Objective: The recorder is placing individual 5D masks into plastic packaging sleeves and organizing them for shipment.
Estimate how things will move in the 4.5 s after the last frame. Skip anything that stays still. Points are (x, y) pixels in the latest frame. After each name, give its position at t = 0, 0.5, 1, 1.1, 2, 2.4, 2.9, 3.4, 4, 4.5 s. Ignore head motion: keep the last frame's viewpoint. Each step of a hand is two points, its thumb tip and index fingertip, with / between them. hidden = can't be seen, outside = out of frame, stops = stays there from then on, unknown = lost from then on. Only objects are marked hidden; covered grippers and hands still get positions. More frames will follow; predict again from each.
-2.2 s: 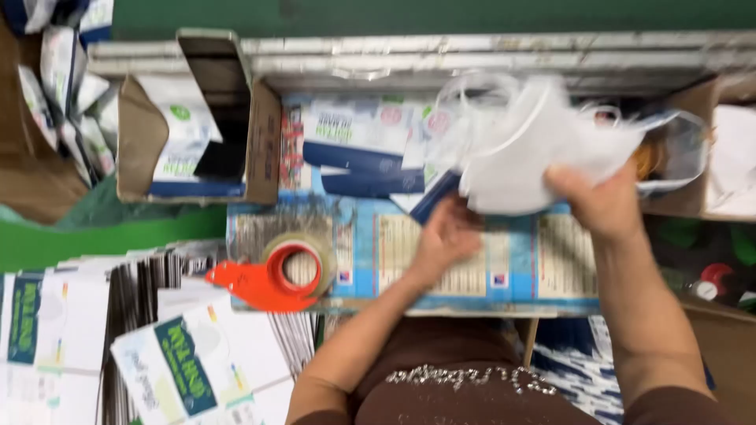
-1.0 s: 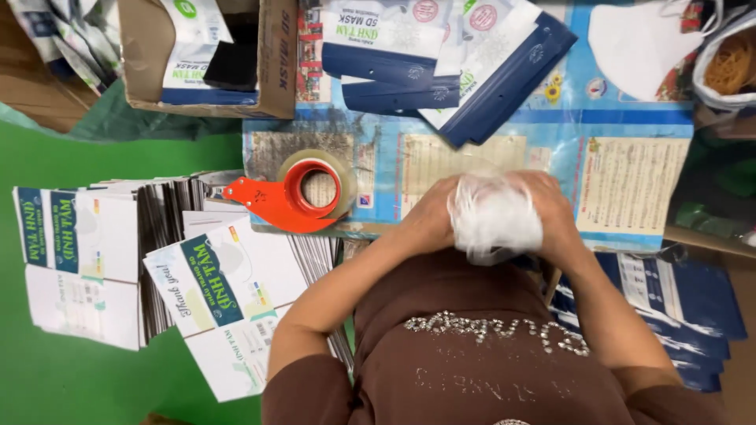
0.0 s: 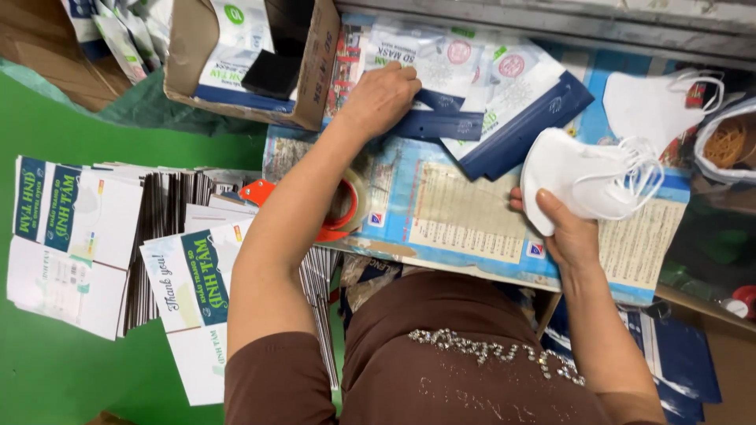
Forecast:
stack of white masks: (585, 179) (580, 171) (576, 172) (573, 177) (616, 178) (596, 226) hidden hidden hidden hidden
white and blue mask pouch: (425, 68) (408, 66) (415, 64) (406, 59) (500, 132) (506, 189) (586, 268) (567, 287) (568, 266) (572, 275)
left hand: (407, 96)/(407, 96) (414, 89)/(409, 92) (417, 86)/(417, 85) (412, 85)/(413, 76) (542, 202)/(553, 188) (565, 253)/(575, 212) (578, 281)/(586, 244) (579, 273)/(559, 261) (581, 255)/(574, 242) (585, 262)/(578, 242)
right hand: (540, 194)/(541, 169) (532, 189)/(531, 163) (531, 190)/(532, 164) (525, 192)/(536, 155) (563, 185)/(583, 155) (567, 228)/(573, 205) (628, 232)/(610, 223) (633, 269)/(637, 225) (607, 259)/(617, 228) (588, 258)/(586, 233)

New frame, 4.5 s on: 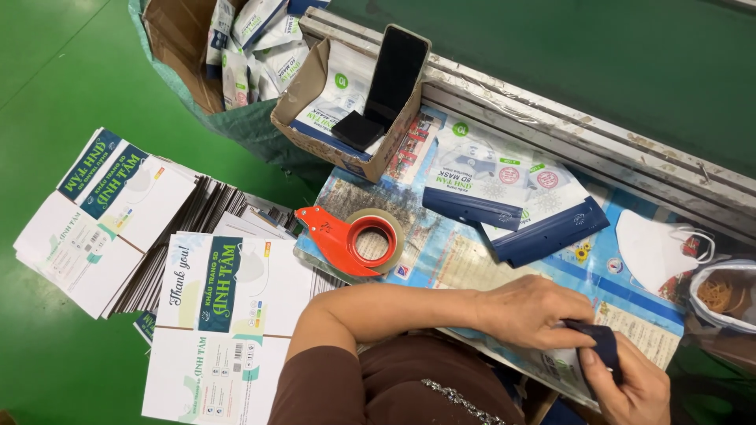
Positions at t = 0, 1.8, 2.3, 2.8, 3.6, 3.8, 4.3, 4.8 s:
stack of white masks: hidden outside outside outside (544, 269) (507, 297) (500, 328) (558, 276)
left hand: (585, 344)/(580, 329) (531, 335)/(528, 332) (529, 332)/(525, 330) (527, 330)/(524, 328) (498, 307)/(506, 287) (476, 322)/(485, 296) (473, 343)/(488, 319) (428, 191)/(442, 180)
right hand: (584, 350)/(584, 329) (681, 163)/(725, 148) (672, 162)/(717, 146) (722, 141)/outside (525, 332)/(533, 296) (499, 349)/(523, 298) (492, 351)/(505, 321) (508, 309)/(515, 288)

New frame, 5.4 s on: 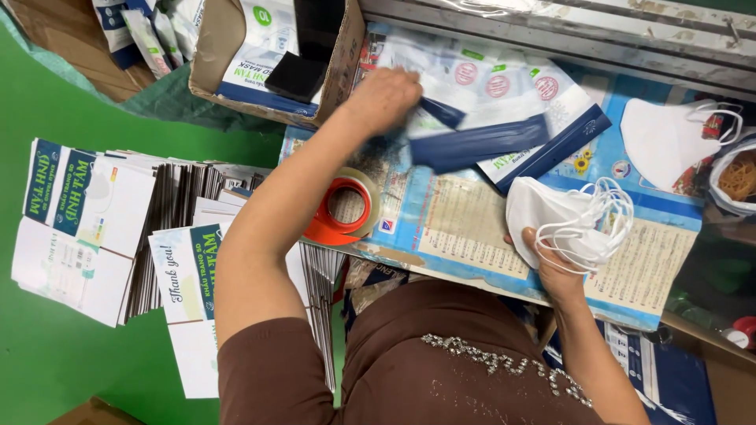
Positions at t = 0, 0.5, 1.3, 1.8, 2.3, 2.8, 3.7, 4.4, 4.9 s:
stack of white masks: (563, 221) (551, 222) (613, 234) (606, 273) hidden hidden hidden hidden hidden
white and blue mask pouch: (425, 83) (455, 108) (527, 134) (526, 217) (564, 268) (556, 279) (546, 257) hidden hidden
white and blue mask pouch: (490, 112) (490, 112) (490, 112) (490, 112) (490, 112) (490, 112) (490, 112) (412, 59) (394, 48)
left hand: (408, 98)/(410, 98) (459, 152)/(458, 152) (544, 201)/(541, 194) (559, 263)/(561, 241) (589, 281)/(596, 243) (598, 271)/(573, 258) (559, 232)/(558, 215) (376, 74)/(385, 36) (380, 68)/(390, 45)
right hand: (524, 231)/(542, 200) (521, 237)/(523, 231) (548, 219)/(548, 207) (547, 252)/(563, 209) (572, 278)/(580, 269) (585, 273)/(586, 261) (590, 270)/(592, 249) outside outside

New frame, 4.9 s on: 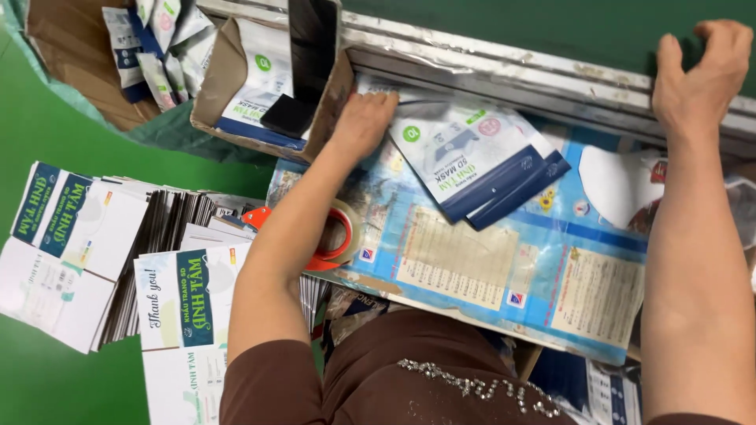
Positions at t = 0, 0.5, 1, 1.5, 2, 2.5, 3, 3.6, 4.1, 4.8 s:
stack of white masks: hidden hidden outside outside outside outside outside (561, 201) (585, 292) (514, 305)
white and blue mask pouch: (396, 97) (476, 145) (480, 159) stops
left hand: (383, 112)/(393, 94) (508, 202)/(522, 178) (518, 228)/(525, 197) (517, 226)/(520, 197) (515, 226)/(517, 197) (516, 223)/(517, 197) (519, 223)/(518, 198) (524, 230)/(509, 188) (477, 230)/(502, 235) (492, 298)/(508, 279)
right hand: (678, 60)/(695, 48) (677, 62)/(694, 54) (685, 62)/(724, 47) (677, 68)/(732, 37) (673, 69)/(727, 40) (656, 73)/(721, 27) outside (556, 242)/(569, 211) (533, 295)/(551, 266) (503, 289)/(514, 245)

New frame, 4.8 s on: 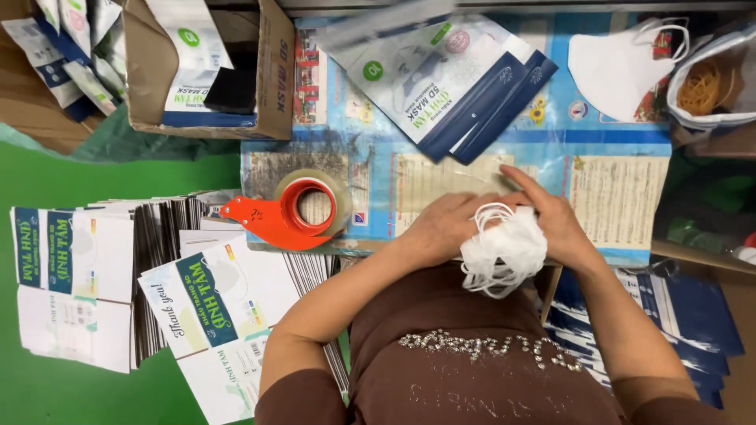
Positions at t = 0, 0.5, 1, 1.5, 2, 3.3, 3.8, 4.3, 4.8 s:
stack of white masks: (504, 248) (555, 140) (563, 147) (508, 204) (532, 198) (542, 214) hidden hidden hidden
white and blue mask pouch: (384, 26) (351, 24) (439, 76) (432, 94) (433, 89) (497, 180) (536, 222) (531, 224) (511, 212)
left hand: (487, 237)/(499, 213) (314, 33)/outside (441, 121)/(453, 98) (452, 160)/(451, 145) (450, 153)/(445, 155) (536, 221)/(526, 193) (550, 229)/(553, 197) (547, 217)/(538, 203) (501, 157)/(490, 155)
right hand: (499, 222)/(502, 171) (525, 157)/(546, 132) (521, 166)/(535, 155) (499, 208)/(516, 177) (510, 200)/(527, 166) (528, 206)/(529, 173) (539, 225)/(555, 213) (552, 213)/(557, 205) (576, 227)/(569, 223)

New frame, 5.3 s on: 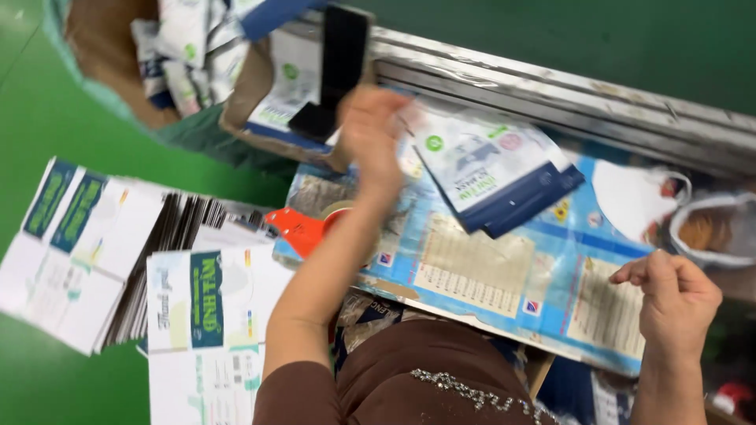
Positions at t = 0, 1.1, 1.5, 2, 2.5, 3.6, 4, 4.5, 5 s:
stack of white masks: hidden hidden hidden outside outside (544, 194) (562, 265) (566, 296) (599, 273)
white and blue mask pouch: (487, 168) (487, 168) (487, 168) (487, 168) (487, 168) (487, 168) (487, 168) (487, 168) (522, 182)
left hand: (380, 113)/(388, 110) (526, 289)/(519, 286) (526, 286)/(520, 285) (537, 291)/(531, 288) (537, 289)/(530, 290) (508, 261)/(510, 242) (490, 287)/(495, 254) (505, 326)/(514, 310) (527, 216)/(526, 209)
right hand: (656, 254)/(641, 279) (630, 69)/(664, 37) (635, 67)/(665, 39) (653, 70)/(683, 47) (632, 78)/(686, 24) (546, 279)/(561, 243) (525, 309)/(540, 270) (516, 313)/(529, 269) (594, 275)/(589, 258)

